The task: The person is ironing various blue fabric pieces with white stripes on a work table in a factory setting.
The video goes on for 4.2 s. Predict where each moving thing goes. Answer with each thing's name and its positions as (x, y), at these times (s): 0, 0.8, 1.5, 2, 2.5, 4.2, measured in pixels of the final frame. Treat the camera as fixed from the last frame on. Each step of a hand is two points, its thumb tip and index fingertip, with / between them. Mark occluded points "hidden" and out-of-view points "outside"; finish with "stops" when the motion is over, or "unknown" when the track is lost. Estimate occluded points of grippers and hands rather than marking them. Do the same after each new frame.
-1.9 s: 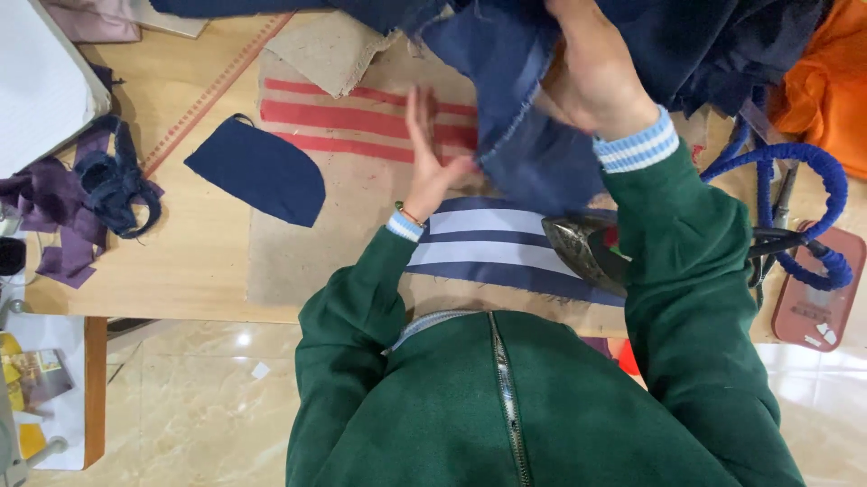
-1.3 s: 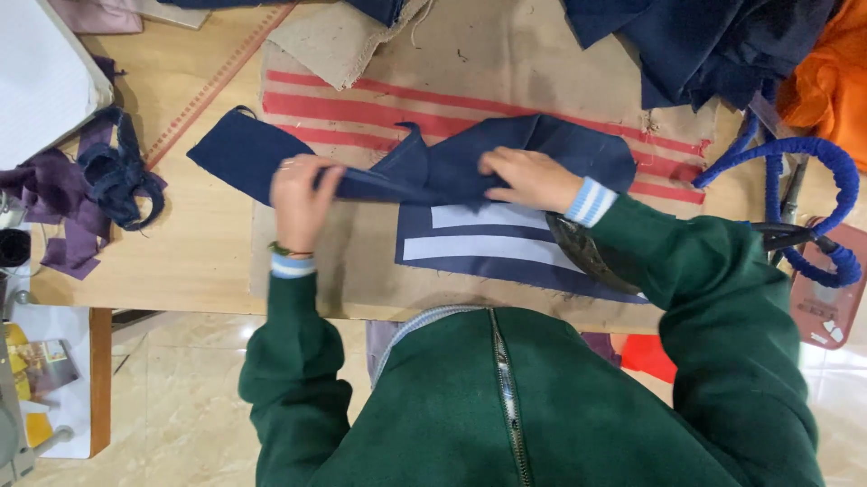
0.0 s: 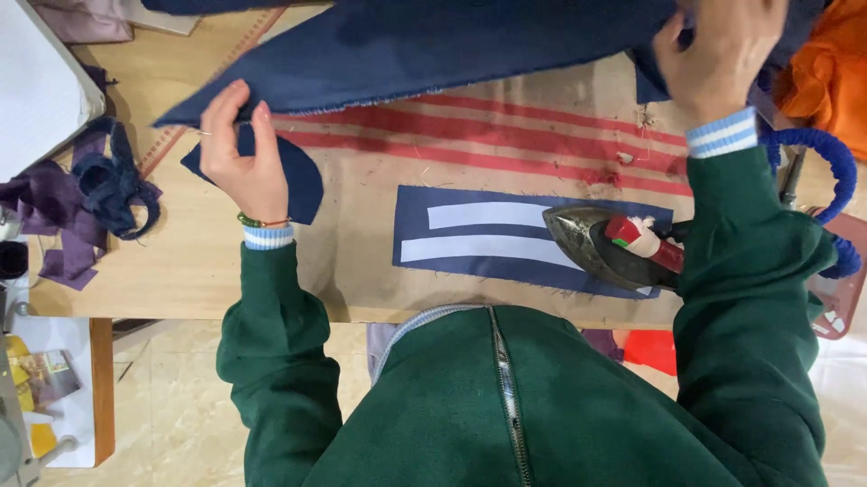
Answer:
long navy fabric panel: (433, 47) (450, 130) (459, 132) stops
left hand: (253, 106)/(247, 91) (254, 207)/(246, 209) (348, 212)/(334, 188) (484, 278)/(485, 238) (493, 273)/(483, 231) (493, 272)/(482, 229)

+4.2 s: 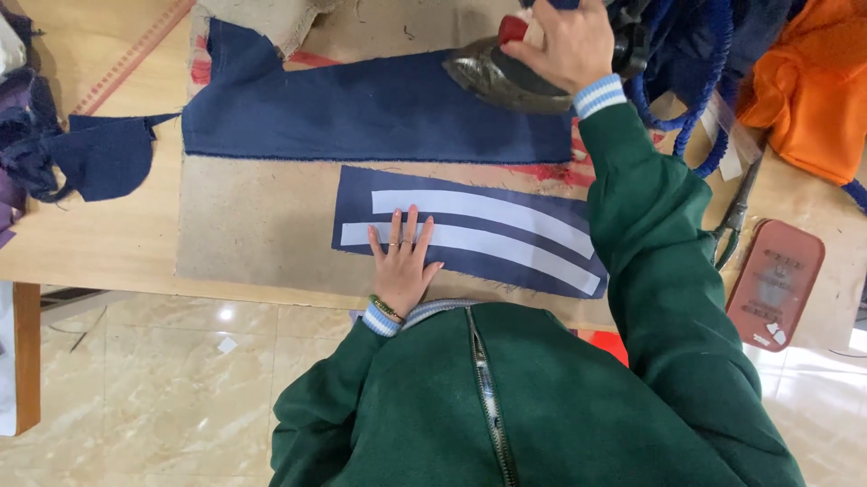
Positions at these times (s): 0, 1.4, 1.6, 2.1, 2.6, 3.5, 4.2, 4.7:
steam iron with red handle: hidden (526, 71) (529, 55) (520, 125) (444, 113) (382, 121) (410, 118) (535, 72)

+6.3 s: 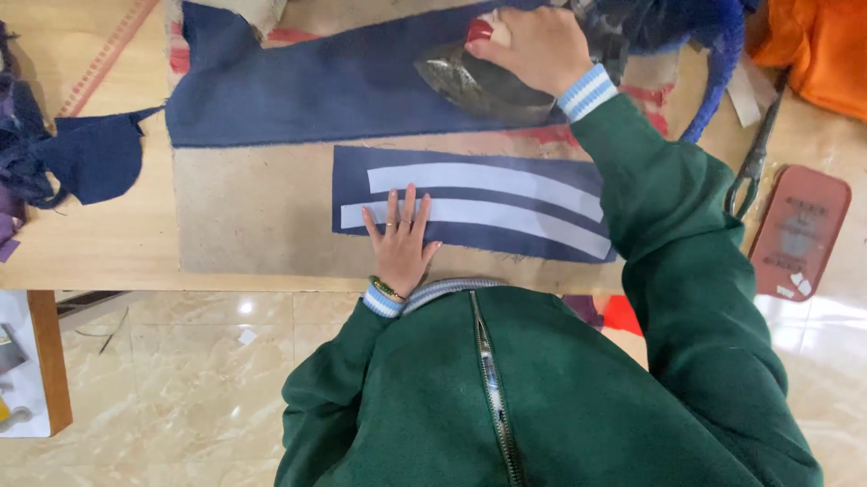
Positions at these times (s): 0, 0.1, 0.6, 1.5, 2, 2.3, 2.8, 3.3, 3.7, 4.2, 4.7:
steam iron with red handle: (504, 70) (508, 95) (555, 216) (551, 223) stops
long navy fabric panel: (373, 84) (373, 84) (373, 84) (392, 80) (444, 80) (489, 73) (475, 65) (472, 62) (461, 64) stops
left hand: (443, 242)/(430, 194) (440, 243)/(429, 194) (439, 242)/(430, 197) (431, 234)/(409, 190) (430, 234)/(406, 190) (437, 232)/(412, 187) (303, 38)/(281, 32) outside/(299, 11) (298, 22)/(276, 11) outside (316, 31)/(286, 31)
right hand: (475, 55)/(507, 39) (476, 73)/(513, 62) (521, 224)/(554, 199) (558, 40)/outside (659, 42)/(685, 14) outside (509, 202)/(500, 178) (528, 208)/(517, 193) (530, 212)/(519, 194) (530, 215)/(520, 199) (532, 208)/(522, 191)

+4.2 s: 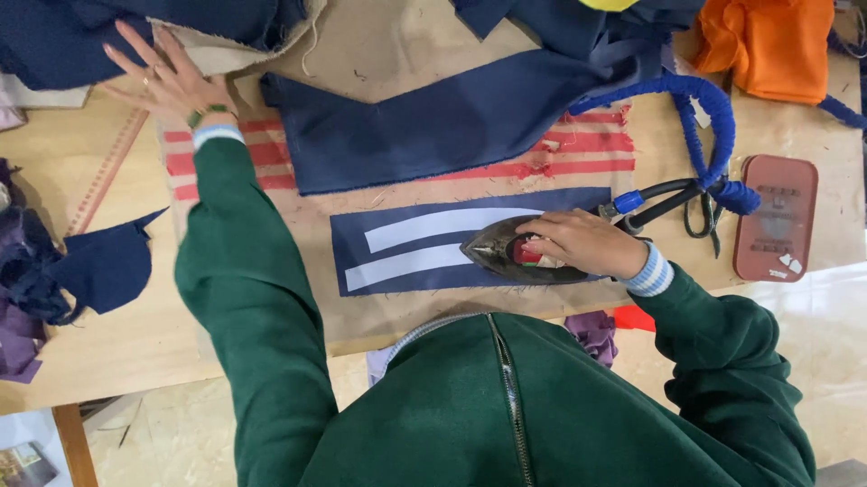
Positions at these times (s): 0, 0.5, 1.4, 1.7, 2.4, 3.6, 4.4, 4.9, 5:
steam iron with red handle: (545, 250) (545, 250) (545, 250) (545, 250) (545, 250) (414, 147) (385, 158) (371, 110) (367, 100)
long navy fabric panel: (440, 124) (445, 123) (423, 96) (450, 44) (470, 112) (434, 133) stops
left hand: (221, 77)/(151, 22) (300, 107)/(273, 111) (295, 49)/(289, 43) (308, 52)/(280, 28) (338, 133)/(313, 121) (310, 166)/(290, 151) (431, 260)/(422, 247) (440, 271)/(421, 243) (439, 272)/(420, 244)
right hand: (530, 245)/(517, 230) (531, 238)/(517, 223) (515, 101)/(528, 79) unknown

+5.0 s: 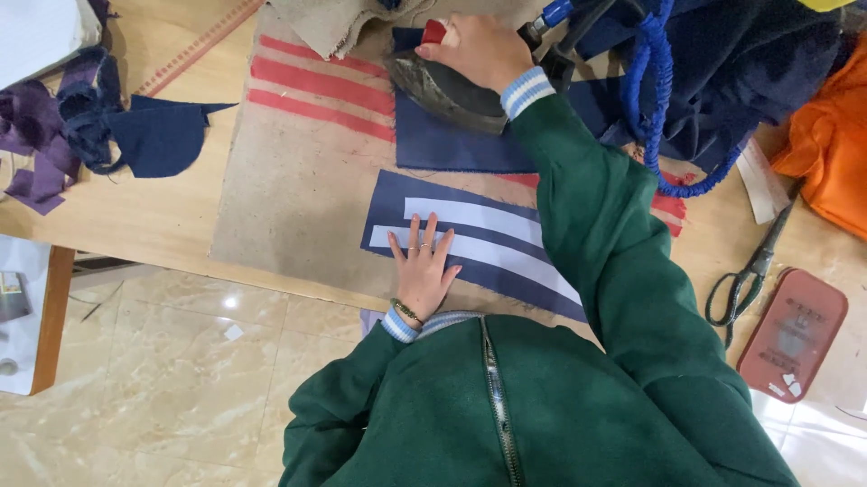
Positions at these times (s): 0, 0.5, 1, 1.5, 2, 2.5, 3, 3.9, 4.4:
steam iron with red handle: (463, 76) (474, 107) (517, 206) (554, 277) (614, 272) (631, 264) (621, 271) (591, 290) (600, 273)
left hand: (461, 265)/(453, 231) (457, 275)/(455, 237) (440, 293)/(442, 253) (435, 300)/(436, 261) (453, 301)/(465, 263) (451, 310)/(469, 271) (451, 312)/(469, 272) (461, 305)/(465, 277) (461, 304)/(463, 276)
right hand: (421, 49)/(447, 27) (434, 82)/(474, 88) (484, 206)/(507, 190) (527, 287)/(550, 263) (599, 264)/(629, 254) (626, 248)/(651, 240) (613, 262)/(634, 255) (563, 289)/(598, 280) (609, 253)/(607, 255)

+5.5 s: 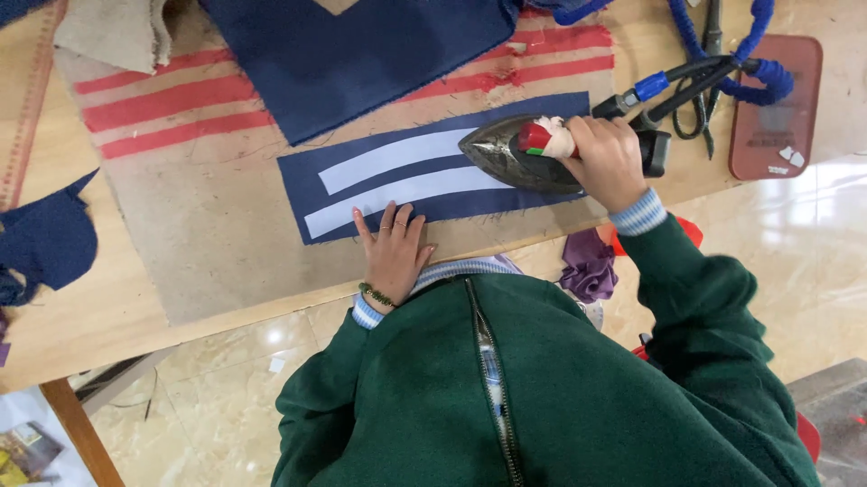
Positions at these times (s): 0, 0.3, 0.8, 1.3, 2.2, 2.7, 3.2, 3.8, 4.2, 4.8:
steam iron with red handle: (549, 152) (513, 156) (444, 157) (492, 165) (567, 153) (441, 160) (376, 166) (397, 166) (500, 172) (588, 166)
left hand: (431, 244)/(421, 219) (426, 243)/(414, 218) (367, 194)/(343, 172) (423, 205)/(397, 168) (430, 211)/(411, 172) (363, 221)/(316, 198) (344, 250)/(299, 235) (337, 226)/(300, 217) (412, 213)/(386, 183) (457, 208)/(441, 170)
right hand: (554, 152)/(569, 137) (518, 148)/(521, 140) (443, 148)/(438, 138) (498, 157)/(500, 151) (577, 140)/(586, 135) (444, 144)/(443, 141) (372, 138)/(368, 147) (390, 145)/(386, 148) (503, 160)/(505, 163) (598, 155)/(610, 157)

